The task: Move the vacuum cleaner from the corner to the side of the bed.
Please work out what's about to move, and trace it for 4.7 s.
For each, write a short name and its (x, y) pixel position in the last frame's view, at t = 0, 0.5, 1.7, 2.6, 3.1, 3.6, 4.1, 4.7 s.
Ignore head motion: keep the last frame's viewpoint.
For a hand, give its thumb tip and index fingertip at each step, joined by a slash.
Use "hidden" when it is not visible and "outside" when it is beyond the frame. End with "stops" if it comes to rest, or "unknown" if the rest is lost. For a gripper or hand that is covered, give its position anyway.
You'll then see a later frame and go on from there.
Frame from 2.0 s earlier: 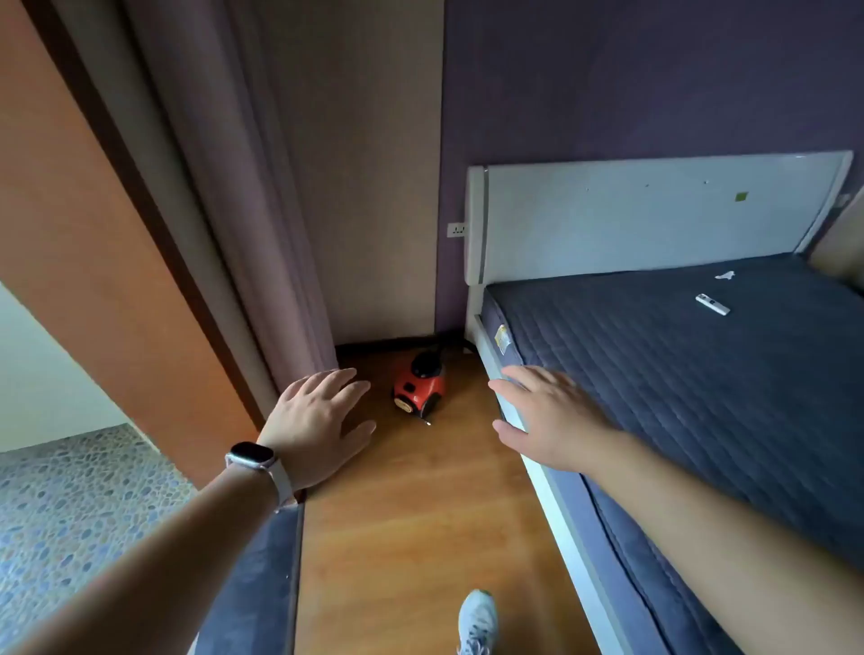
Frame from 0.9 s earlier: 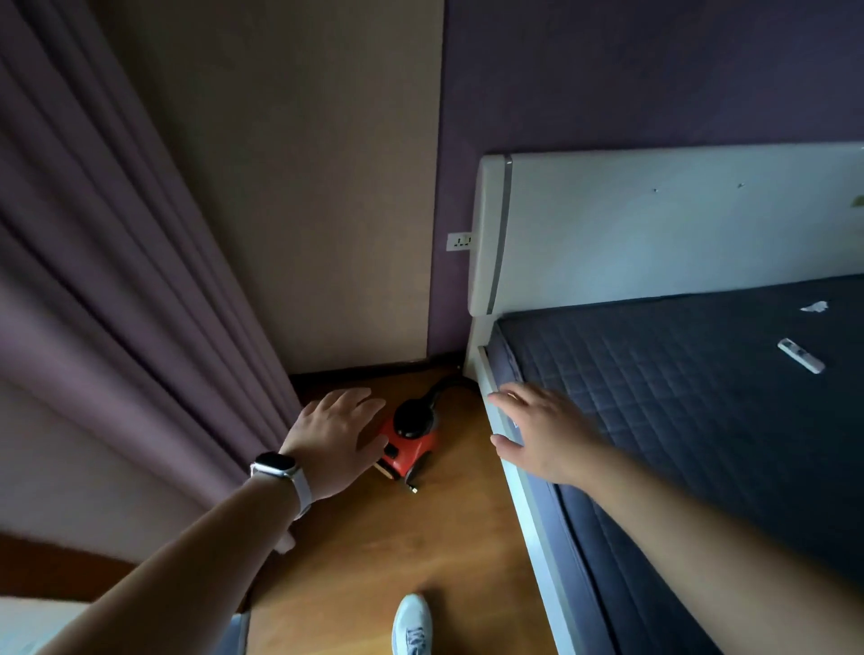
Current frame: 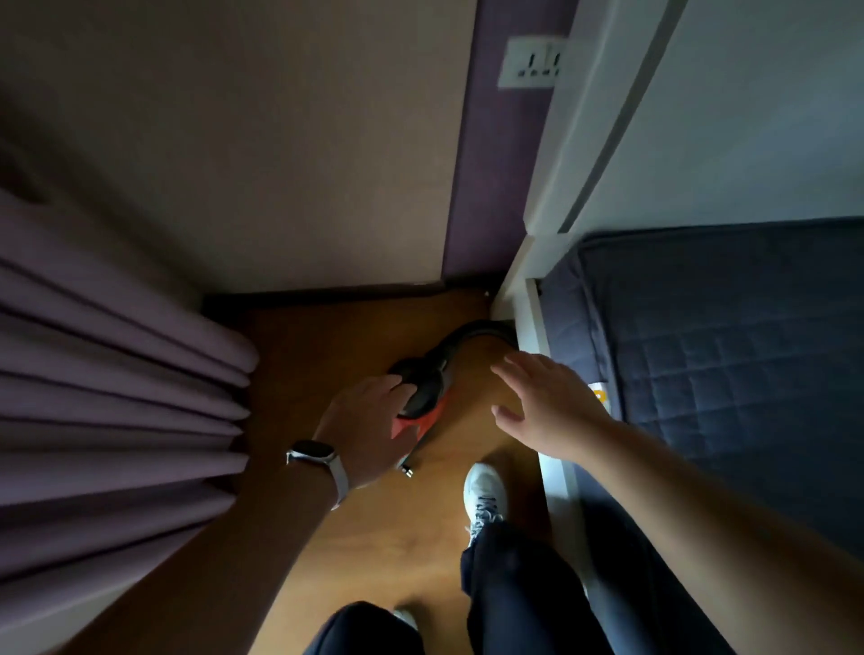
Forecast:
red and black vacuum cleaner with hose: (412, 405) (412, 405) (346, 446) (326, 461) (327, 459) (335, 456) (306, 487) outside
left hand: (419, 420)/(411, 383) (421, 386)/(413, 365) (351, 409)/(337, 416) (318, 415)/(309, 429) (314, 415)/(305, 427) (319, 415)/(314, 425) (270, 434)/(262, 445) outside
right hand: (492, 408)/(494, 365) (462, 365)/(464, 337) (444, 367)/(450, 353) (361, 361)/(361, 335) (403, 407)/(406, 391) (367, 371)/(369, 358) (346, 367)/(349, 353) outside

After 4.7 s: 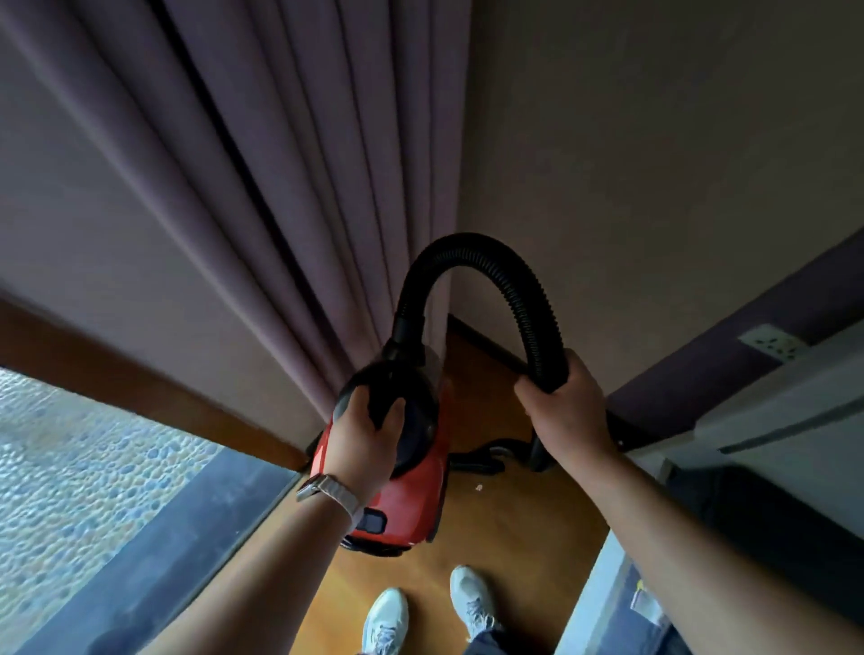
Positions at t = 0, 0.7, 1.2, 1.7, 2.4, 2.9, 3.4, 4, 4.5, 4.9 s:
red and black vacuum cleaner with hose: (389, 456) outside hidden hidden hidden hidden hidden hidden hidden hidden
left hand: (399, 397)/(383, 403) outside unknown
right hand: (517, 384)/(529, 378) (161, 550)/(169, 531) unknown

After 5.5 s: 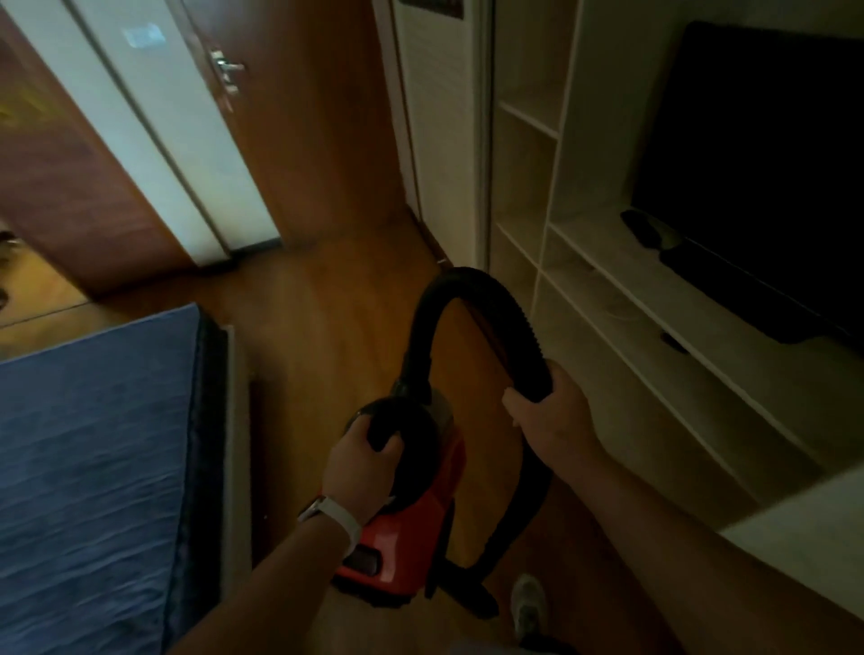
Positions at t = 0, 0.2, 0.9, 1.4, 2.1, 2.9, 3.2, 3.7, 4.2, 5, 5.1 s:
red and black vacuum cleaner with hose: (401, 497) (401, 424) (319, 291) (270, 229) (245, 172) (166, 149) (140, 152) (93, 140) (30, 158) outside outside
left hand: (395, 432)/(386, 413) (386, 371)/(373, 356) (316, 268)/(313, 266) (270, 214)/(266, 214) (231, 164)/(224, 166) (158, 143)/(154, 141) (128, 148)/(125, 152) (73, 141)/(67, 144) (14, 159)/(11, 159) outside outside
right hand: (505, 396)/(516, 399) (485, 327)/(490, 324) (376, 223)/(384, 225) (320, 175)/(325, 175) (269, 130)/(269, 127) (191, 111)/(193, 109) (158, 118)/(156, 113) (99, 113)/(95, 108) (35, 127)/(35, 126) outside outside

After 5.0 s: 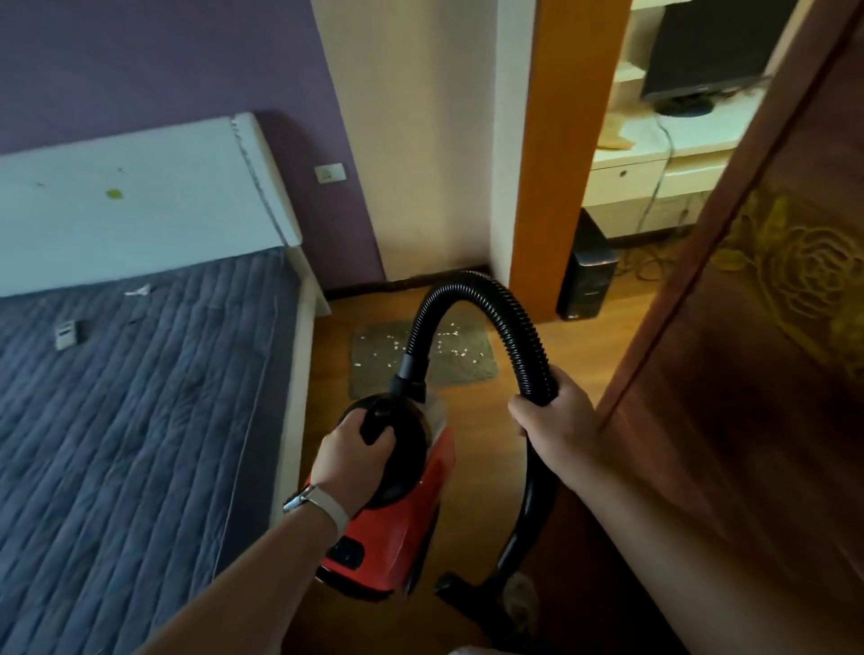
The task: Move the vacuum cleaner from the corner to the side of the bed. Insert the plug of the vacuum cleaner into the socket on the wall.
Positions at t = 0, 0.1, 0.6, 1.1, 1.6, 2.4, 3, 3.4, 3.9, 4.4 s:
red and black vacuum cleaner with hose: (386, 494) (386, 458) (345, 379) (290, 315) (283, 309) (317, 373) (331, 411) (338, 408) (337, 407) (337, 416)
left hand: (388, 426)/(382, 423) (381, 396)/(374, 396) (340, 341)/(334, 347) (297, 294)/(294, 299) (283, 293)/(280, 298) (311, 369)/(310, 373) (326, 400)/(325, 404) (331, 395)/(331, 400) (330, 395)/(329, 399) (331, 407)/(322, 408)
right hand: (512, 406)/(517, 392) (497, 369)/(502, 352) (422, 288)/(424, 282) (352, 243)/(352, 232) (330, 251)/(331, 246) (330, 323)/(333, 320) (338, 349)/(338, 345) (341, 345)/(341, 339) (337, 345)/(331, 331) (331, 396)/(317, 393)

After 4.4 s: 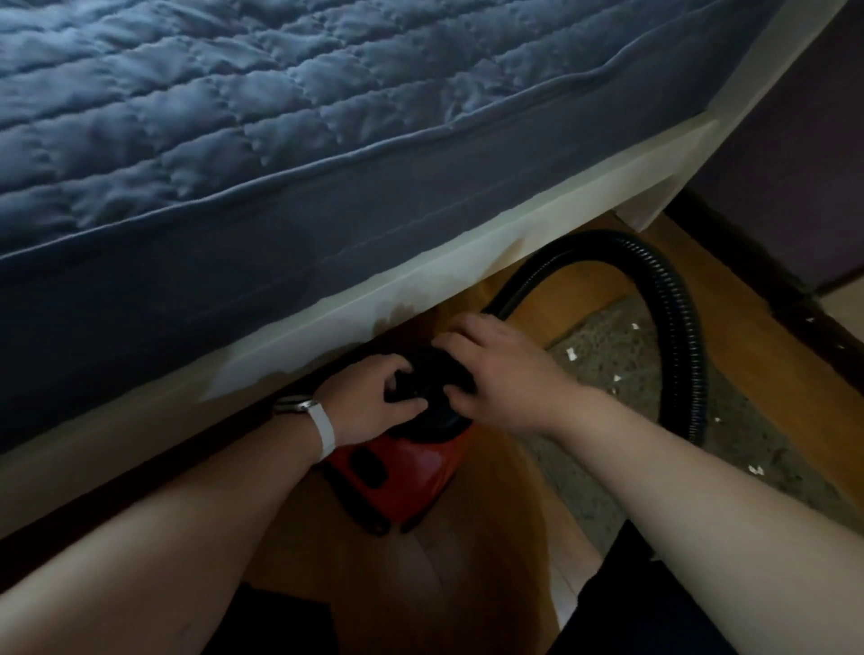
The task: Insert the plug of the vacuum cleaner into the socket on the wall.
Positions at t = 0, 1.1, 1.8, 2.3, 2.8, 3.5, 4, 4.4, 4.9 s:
red and black vacuum cleaner with hose: (405, 439) (425, 451) (453, 432) (461, 413) (461, 430) (461, 433) (463, 431) (473, 406) (470, 402)
black power cord with plug: hidden (323, 452) (360, 432) (330, 404) (328, 424) (342, 415) (340, 411) (364, 457) (347, 456)
left hand: (425, 400)/(415, 372) (356, 467)/(343, 438) (382, 446)/(359, 423) (332, 388)/(336, 402) (345, 421)/(336, 405) (350, 404)/(345, 400) (350, 397)/(348, 393) (376, 448)/(351, 478) (364, 442)/(356, 466)
right hand: (448, 392)/(438, 342) (424, 444)/(455, 419) (445, 431)/(473, 408) (453, 408)/(483, 388) (463, 425)/(480, 393) (473, 428)/(495, 401) (469, 422)/(494, 398) (469, 398)/(498, 371) (467, 392)/(490, 363)

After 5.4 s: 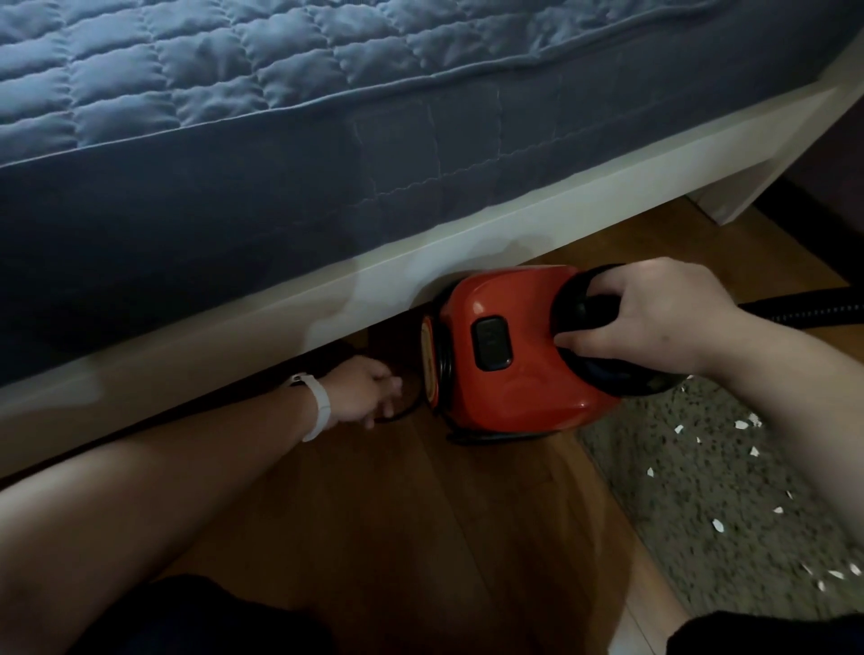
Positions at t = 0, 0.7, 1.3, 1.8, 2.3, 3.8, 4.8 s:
red and black vacuum cleaner with hose: (540, 348) (554, 342) (536, 362) (554, 347) (547, 350) (538, 355) (561, 339)
black power cord with plug: (398, 402) (439, 402) (378, 411) (372, 392) (376, 386) (371, 384) (359, 436)
left hand: (400, 378)/(400, 392) (468, 415)/(430, 427) (401, 359)/(411, 368) (443, 336)/(418, 378) (400, 360)/(400, 352) (390, 342)/(409, 339) (422, 412)/(416, 432)
right hand: (550, 333)/(564, 312) (551, 320)/(586, 312) (560, 341)/(579, 324) (555, 323)/(576, 302) (557, 330)/(582, 319) (559, 335)/(590, 324) (562, 312)/(583, 299)

